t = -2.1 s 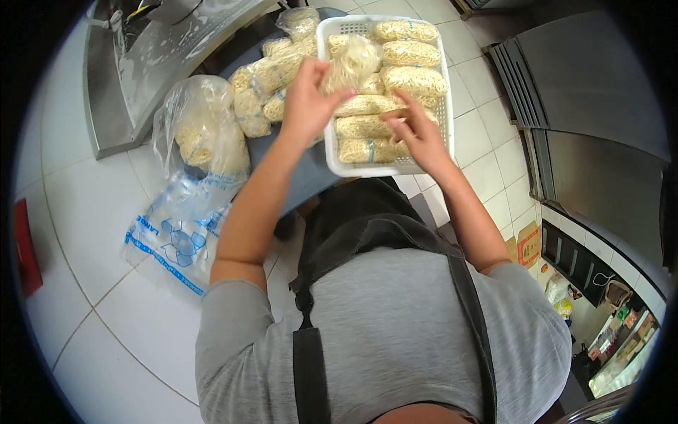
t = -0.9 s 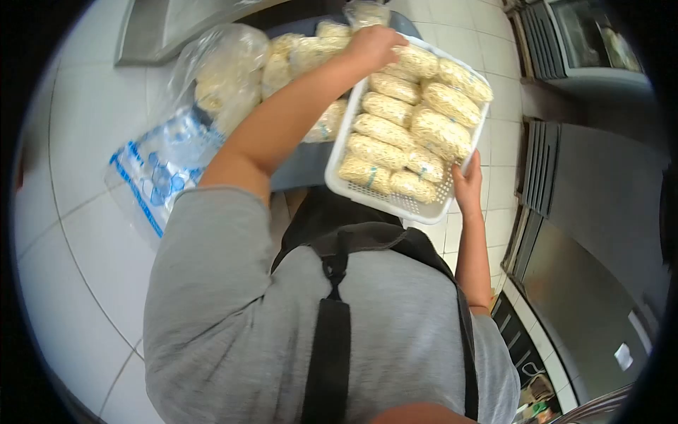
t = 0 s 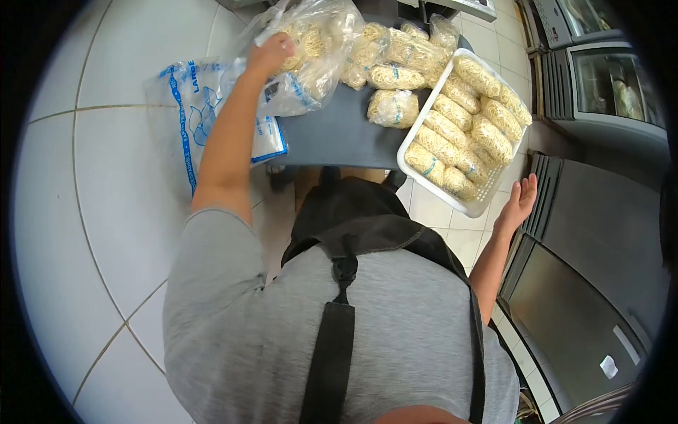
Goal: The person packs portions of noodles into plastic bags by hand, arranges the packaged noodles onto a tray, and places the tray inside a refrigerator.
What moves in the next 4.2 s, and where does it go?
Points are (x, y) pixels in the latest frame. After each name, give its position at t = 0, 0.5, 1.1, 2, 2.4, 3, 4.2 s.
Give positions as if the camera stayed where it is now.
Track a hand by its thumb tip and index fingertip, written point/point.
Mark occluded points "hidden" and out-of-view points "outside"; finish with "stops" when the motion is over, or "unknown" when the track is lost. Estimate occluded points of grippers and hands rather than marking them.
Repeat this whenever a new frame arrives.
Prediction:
clear bag of yellow noodles: (288, 49) (275, 126) (349, 181) (339, 150) (326, 159) (329, 148) (322, 133)
left hand: (288, 52)/(285, 39) (248, 51)/(252, 46) (351, 178)/(350, 156) (304, 150)/(295, 145) (307, 162)/(297, 156) (325, 130)/(329, 127) (310, 110)/(327, 119)
right hand: (516, 183)/(533, 175) (405, 149)/(409, 118) (360, 148)/(358, 144) (378, 150)/(379, 147) (337, 170)/(365, 129) (347, 131)/(347, 125) (345, 143)/(344, 138)

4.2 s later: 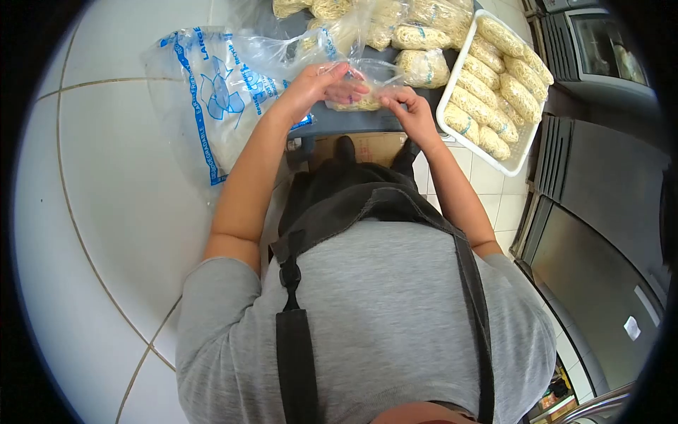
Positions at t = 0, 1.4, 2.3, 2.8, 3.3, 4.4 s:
clear bag of yellow noodles: (355, 93) (361, 106) (356, 113) stops
left hand: (347, 65)/(363, 75) (359, 131)/(375, 97) (354, 130)/(356, 105) (358, 121)/(363, 105) (356, 115)/(363, 93) (354, 111)/(350, 112)
right hand: (381, 103)/(378, 98) (387, 51)/(375, 42) (361, 124)/(360, 105) (357, 98)/(357, 96) (366, 123)/(363, 98) (366, 108)/(366, 105)

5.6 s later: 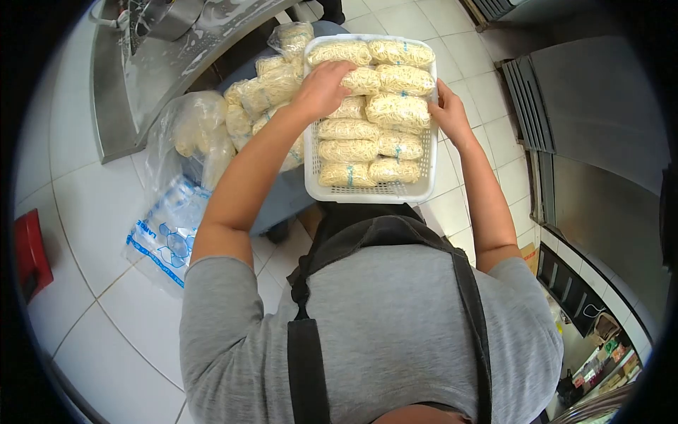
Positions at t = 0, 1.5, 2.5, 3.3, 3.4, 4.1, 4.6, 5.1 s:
clear bag of yellow noodles: (350, 81) (336, 87) stops
clear bag of yellow noodles: (188, 136) (188, 136) (179, 201) (263, 207) (261, 211) (260, 219) (274, 207) (263, 182)
left hand: (347, 91)/(354, 69) (209, 170)/(202, 155) (134, 248)/(133, 242) (243, 234)/(239, 225) (232, 246)/(228, 240) (233, 246)/(222, 235) (265, 226)/(260, 218) (237, 199)/(240, 191)
right hand: (430, 104)/(433, 79) (439, 110)/(446, 94) (415, 135)/(434, 109) (250, 214)/(258, 206) (248, 220)/(258, 211) (257, 238)/(247, 213) (271, 215)/(267, 212) (253, 184)/(250, 183)

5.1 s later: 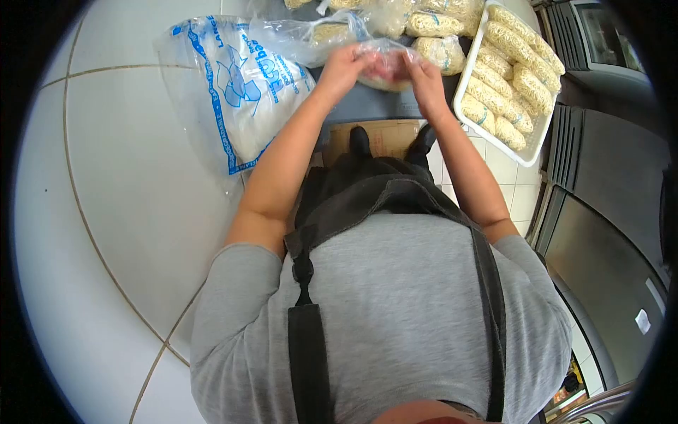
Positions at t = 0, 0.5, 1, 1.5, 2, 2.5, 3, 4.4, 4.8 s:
clear bag of yellow noodles: (386, 70) (384, 81) (380, 76) (379, 91) (377, 92) (368, 101) (375, 101) (373, 89) (383, 97)
left hand: (380, 60)/(382, 56) (388, 70)/(385, 63) (376, 59)/(369, 56) (374, 101)/(384, 112) (380, 107)/(381, 118) (369, 76)/(376, 91) (383, 128)/(390, 107) (390, 119)/(389, 90) (388, 116)/(390, 82)
right hand: (403, 58)/(391, 57) (387, 83)/(385, 71) (384, 58)/(382, 48) (396, 104)/(381, 111) (385, 106)/(376, 113) (381, 101)/(380, 86) (379, 77)/(380, 79) (382, 80)/(381, 77) (390, 111)/(391, 84)

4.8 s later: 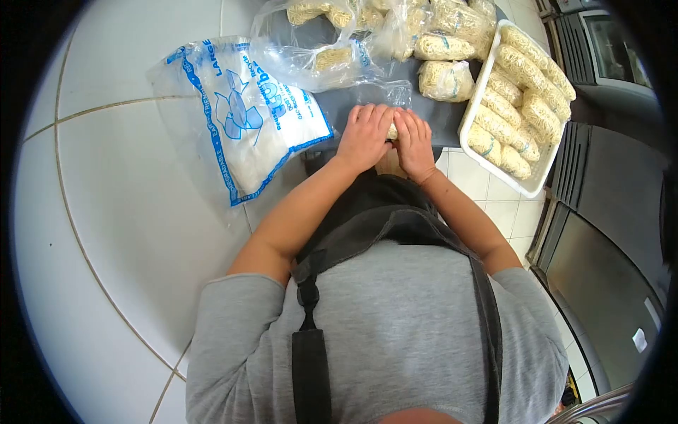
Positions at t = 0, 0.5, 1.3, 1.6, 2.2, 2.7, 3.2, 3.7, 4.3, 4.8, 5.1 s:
clear bag of yellow noodles: (388, 125) (388, 123) (486, 125) (518, 87) (525, 82) (525, 80) (523, 81) (513, 81) stops
clear bag of yellow noodles: hidden hidden hidden hidden hidden hidden hidden hidden (312, 32) (390, 102) (395, 104)
left hand: (392, 145)/(395, 110) (391, 139)/(392, 111) (502, 111)/(497, 114) (520, 104)/(533, 83) (525, 89)/(535, 75) (527, 83)/(533, 71) (522, 80)/(528, 71) outside (330, 46)/(309, 31) (333, 84)/(386, 73) (370, 135)/(347, 101)
right hand: (395, 139)/(396, 112) (391, 117)/(397, 105) (498, 139)/(482, 119) (556, 133)/(576, 121) (543, 124)/(573, 101) (552, 54)/(553, 48) (539, 44)/(542, 42) (571, 72)/(583, 64) (565, 125)/(573, 109) (393, 169)/(393, 130) (423, 129)/(415, 107)

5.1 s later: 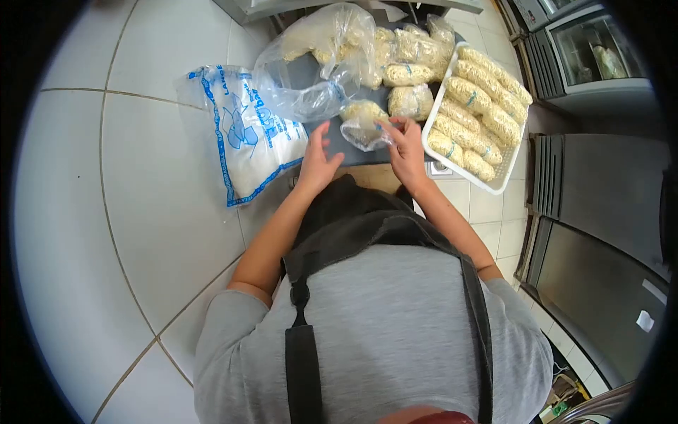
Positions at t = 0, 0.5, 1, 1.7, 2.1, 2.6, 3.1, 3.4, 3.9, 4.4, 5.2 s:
clear bag of yellow noodles: (364, 121) (391, 148) (359, 137) (344, 131) (337, 134) (333, 132) (346, 133) (346, 124) (359, 143) stops
left hand: (346, 150)/(327, 123) (378, 148)/(386, 121) (342, 131)/(349, 123) (345, 150)/(330, 108) (326, 135)/(323, 131) (327, 129)/(322, 123) (321, 82)/(332, 84) (334, 76)/(344, 79) (355, 132)/(343, 109) (359, 168)/(363, 132) (353, 147)/(354, 130)
right hand: (389, 140)/(380, 122) (407, 137)/(396, 128) (390, 136)/(382, 133) (366, 121)/(359, 112) (352, 140)/(347, 125) (347, 126)/(342, 121) (351, 98)/(350, 98) (351, 114)/(346, 101) (367, 112)/(364, 112) (367, 122)/(367, 109) (358, 144)/(357, 133)

